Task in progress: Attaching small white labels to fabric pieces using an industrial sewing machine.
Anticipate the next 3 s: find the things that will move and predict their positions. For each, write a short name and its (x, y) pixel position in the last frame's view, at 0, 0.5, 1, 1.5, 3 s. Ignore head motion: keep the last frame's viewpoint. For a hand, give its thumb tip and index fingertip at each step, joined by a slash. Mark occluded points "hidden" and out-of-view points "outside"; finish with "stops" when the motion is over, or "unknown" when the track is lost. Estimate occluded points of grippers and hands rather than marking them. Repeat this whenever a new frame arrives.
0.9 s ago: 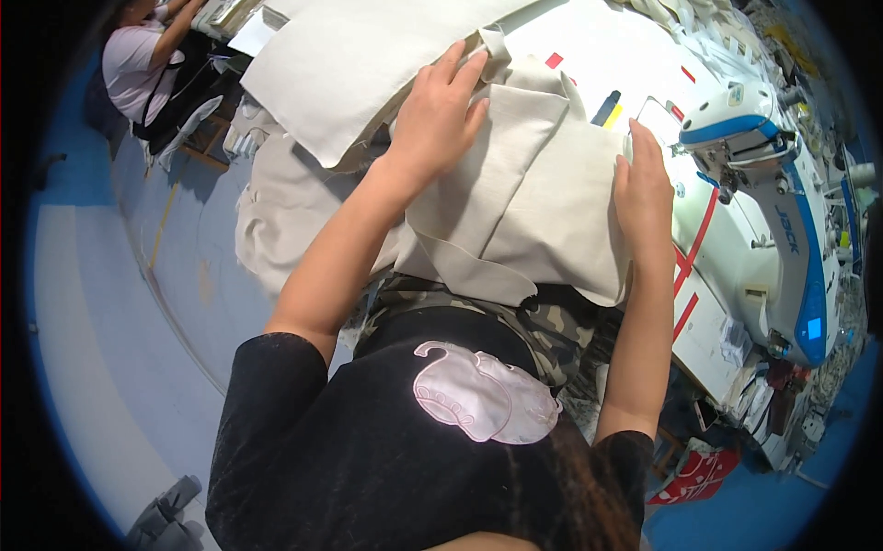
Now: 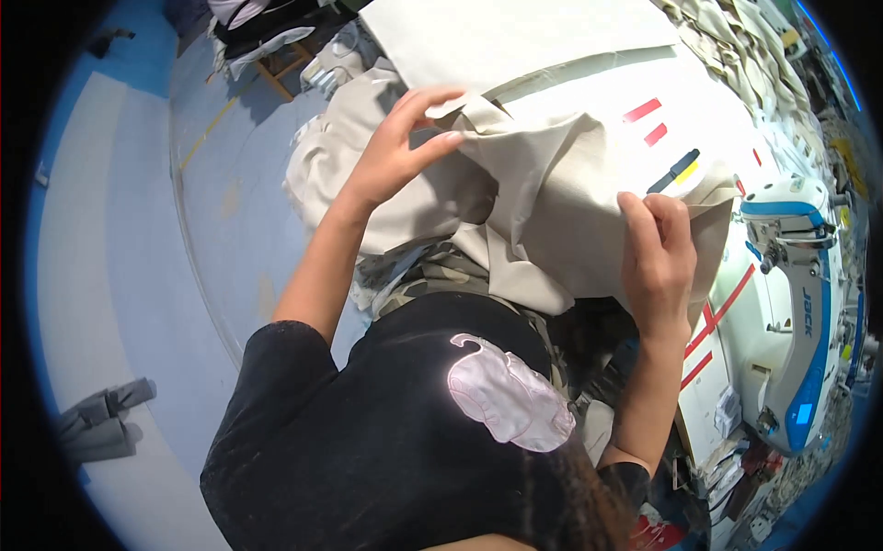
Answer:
beige sewn fabric piece: (566, 207) (454, 203) (431, 195) (366, 74) (403, 172)
left hand: (463, 143)/(464, 96) (470, 158)/(520, 99) (419, 58)/(469, 20) unknown
right hand: (634, 219)/(630, 194) (671, 147)/(669, 126) (632, 147)/(669, 59) (630, 91)/(636, 58) (508, 173)/(519, 166)

